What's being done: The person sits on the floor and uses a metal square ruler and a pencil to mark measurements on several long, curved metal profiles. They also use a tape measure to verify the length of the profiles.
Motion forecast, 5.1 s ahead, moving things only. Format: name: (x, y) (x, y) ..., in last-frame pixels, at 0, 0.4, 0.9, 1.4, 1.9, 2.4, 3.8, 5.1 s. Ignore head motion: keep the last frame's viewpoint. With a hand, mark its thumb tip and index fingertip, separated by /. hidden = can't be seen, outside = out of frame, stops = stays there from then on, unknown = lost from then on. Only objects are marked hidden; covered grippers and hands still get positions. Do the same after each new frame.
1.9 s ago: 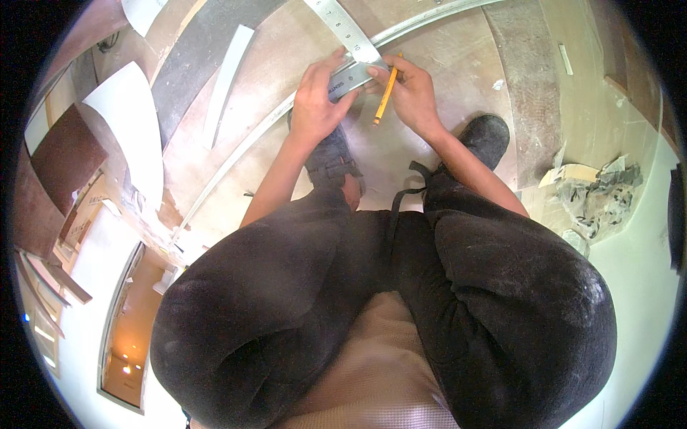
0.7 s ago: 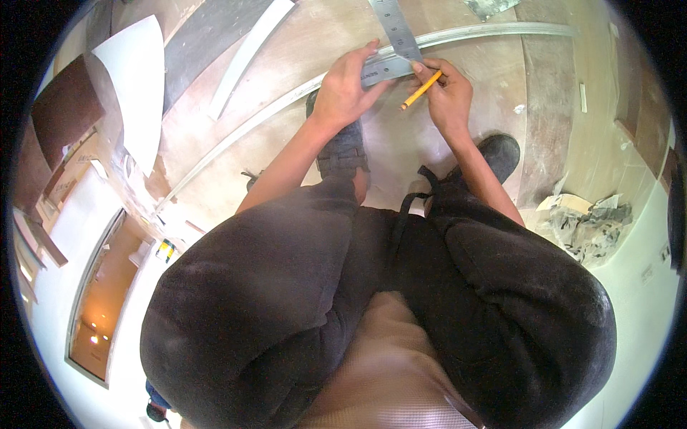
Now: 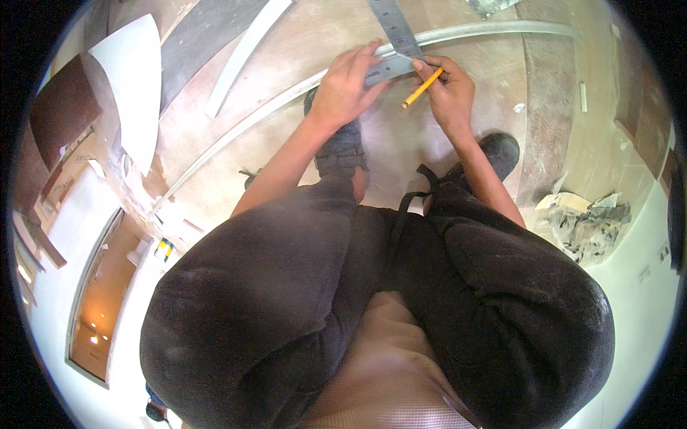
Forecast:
long silver metal profile: (307, 85) (307, 85) (384, 50) (389, 51) (405, 50) (390, 49) (381, 62) (394, 70)
metal try square ruler: (400, 39) (400, 41) (411, 56) (398, 48) (373, 43) (346, 44) (325, 51) (361, 65)
yellow pencil: (423, 87) (418, 87) (429, 99) (423, 111) (430, 125) (433, 141) (427, 154) (435, 155)
left hand: (385, 80)/(377, 58) (384, 81)/(378, 53) (372, 61)/(377, 38) (376, 69)/(373, 45) (407, 124)/(386, 42) (392, 123)/(363, 68) (389, 142)/(357, 65) (411, 152)/(374, 58)
right hand: (415, 64)/(417, 61) (407, 66)/(413, 61) (421, 76)/(428, 62) (416, 83)/(424, 71) (404, 96)/(416, 79) (389, 124)/(430, 84) (388, 150)/(398, 87) (404, 139)/(411, 91)

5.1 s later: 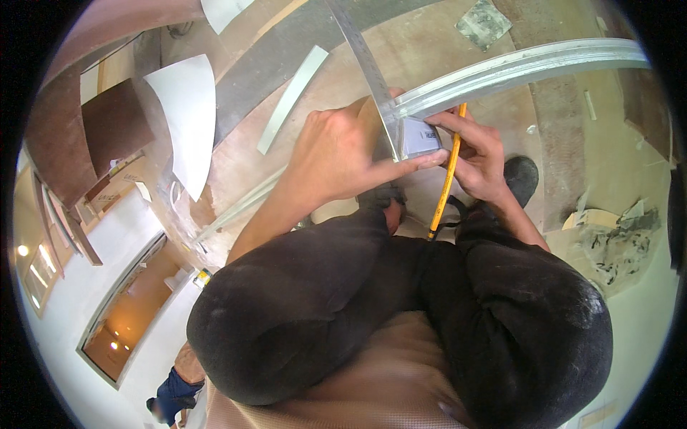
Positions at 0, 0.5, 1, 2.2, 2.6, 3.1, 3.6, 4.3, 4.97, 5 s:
long silver metal profile: (408, 104) (411, 107) (415, 110) (426, 113) (428, 115) (427, 110) (436, 101) (409, 76) (393, 54) (394, 53)
metal try square ruler: (383, 102) (388, 108) (395, 111) (408, 117) (414, 116) (412, 110) (423, 107) (560, 65) (552, 166) (551, 167)
yellow pencil: (450, 172) (457, 174) (462, 176) (460, 177) (460, 177) (461, 172) (434, 166) (540, 164) (587, 241) (586, 240)
left hand: (427, 168)/(393, 97) (429, 170)/(384, 114) (436, 170)/(398, 102) (419, 168)/(397, 119) (422, 166)/(399, 116) (427, 163)/(398, 112) (433, 152)/(409, 102) (398, 93)/(400, 69) (392, 69)/(386, 55) (391, 68)/(385, 53)
right hand: (423, 160)/(425, 120) (427, 163)/(425, 122) (432, 164)/(430, 123) (438, 162)/(435, 122) (436, 160)/(435, 119) (435, 160)/(434, 116) (438, 141)/(437, 105) (524, 114)/(525, 95) (573, 226)/(571, 219) (571, 227)/(569, 219)

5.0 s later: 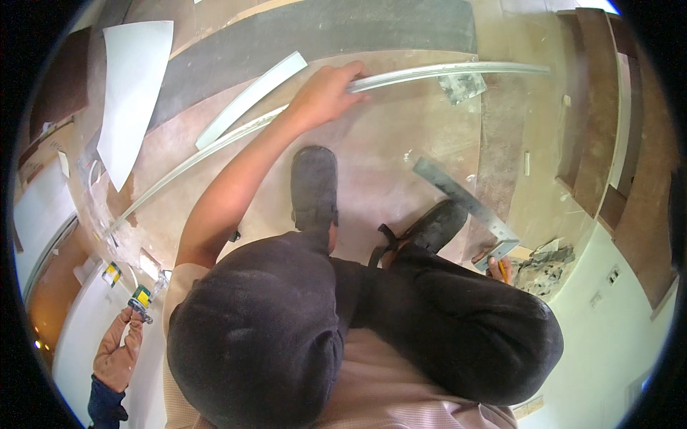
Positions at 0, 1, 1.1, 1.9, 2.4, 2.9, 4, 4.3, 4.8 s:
long silver metal profile: (370, 83) (376, 85) (377, 88) (380, 95) stops
metal try square ruler: (481, 210) (453, 174) (452, 173) (438, 168) stops
yellow pencil: (502, 270) (498, 223) (496, 221) (508, 219) (443, 102) (442, 97) stops
right hand: (490, 259)/(488, 252) (481, 203)/(475, 201) (479, 203)/(477, 197) (499, 184)/(505, 172) (401, 87)/(402, 82) stops

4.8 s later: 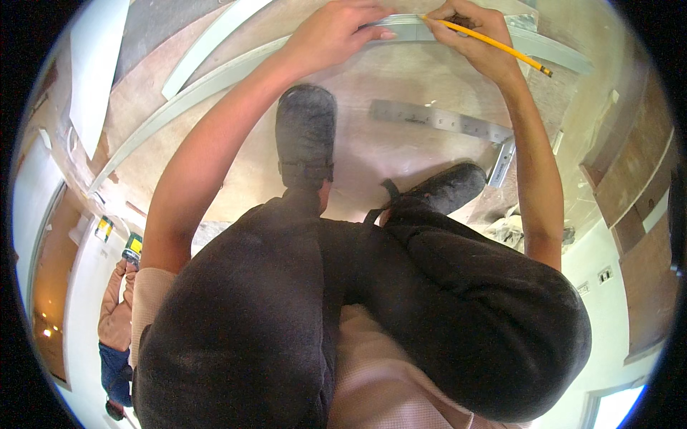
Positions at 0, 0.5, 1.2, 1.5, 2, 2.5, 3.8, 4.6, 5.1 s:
long silver metal profile: (404, 29) (401, 23) (399, 41) (387, 48) (377, 48) (380, 48) (369, 62) (339, 3) (329, 4)
metal try square ruler: (459, 123) (461, 122) (469, 122) (485, 131) (482, 122) (486, 131) (502, 190) (502, 190) (486, 133)
yellow pencil: (488, 42) (511, 169) (490, 171) (501, 178) (508, 167) (509, 169) (489, 89) (552, 145) (504, 142)
left hand: (388, 34)/(392, 14) (387, 28)/(388, 8) (375, 57)/(383, 43) (374, 56)/(382, 28) (361, 66)/(369, 35) (364, 66)/(369, 41) (342, 72)/(358, 54) (316, 17)/(311, 0) (308, 25)/(303, 5)
right hand: (431, 21)/(435, 21) (509, 126)/(522, 119) (492, 144)/(514, 136) (506, 150)/(526, 144) (507, 139)/(528, 129) (520, 133)/(529, 124) (490, 70)/(484, 52) (572, 110)/(584, 99) (501, 121)/(524, 114)

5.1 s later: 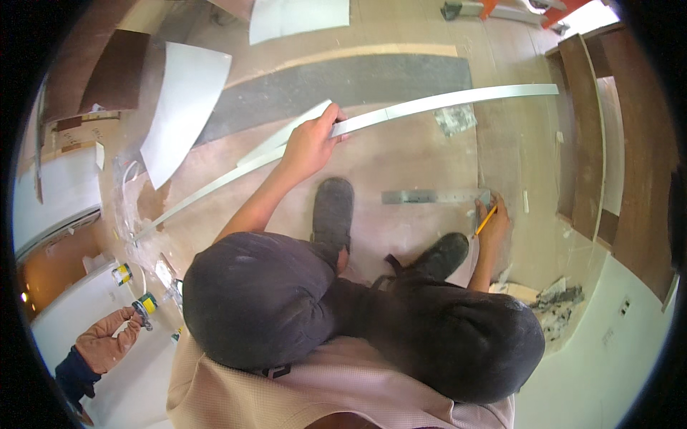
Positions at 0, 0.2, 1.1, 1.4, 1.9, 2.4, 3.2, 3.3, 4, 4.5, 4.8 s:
long silver metal profile: (356, 122) (380, 135) (379, 150) (379, 156) stops
metal try square ruler: (453, 196) (458, 201) (417, 158) (411, 167) (404, 166) (413, 170) stops
yellow pencil: (486, 220) (503, 229) (458, 120) (436, 140) (434, 152) (437, 152) (440, 152) (439, 151) (434, 152) stops
left hand: (346, 133)/(344, 121) (364, 146)/(372, 131) (367, 158)/(372, 146) (367, 162)/(375, 150) stops
right hand: (480, 204)/(496, 193) (488, 209)/(501, 201) (425, 128)/(417, 117) (410, 142)/(401, 124) (419, 152)/(405, 127) (421, 151)/(409, 127) (431, 157)/(407, 126) (432, 153)/(407, 126) (429, 152)/(405, 126) stops

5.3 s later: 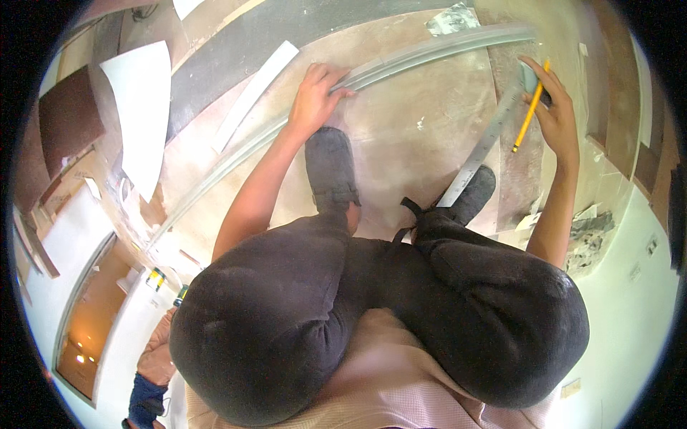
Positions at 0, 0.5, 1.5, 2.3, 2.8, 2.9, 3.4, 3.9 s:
long silver metal profile: (356, 78) (349, 78) (277, 122) (290, 128) (307, 122) (309, 121) (284, 137) (315, 117)
metal try square ruler: (496, 127) (470, 138) (438, 123) stops
yellow pencil: (531, 107) (505, 137) (420, 62) (455, 71) (463, 74) stops
left hand: (349, 92)/(346, 71) (341, 98)/(339, 68) (326, 170)/(314, 151) (253, 163)/(241, 150) (261, 161)/(250, 144) stops
right hand: (524, 97)/(523, 60) (504, 127)/(516, 106) (416, 61)/(399, 38) (451, 71)/(440, 50) (459, 72)/(449, 48) (464, 71)/(455, 49) (461, 70)/(453, 48) (458, 73)/(451, 50)

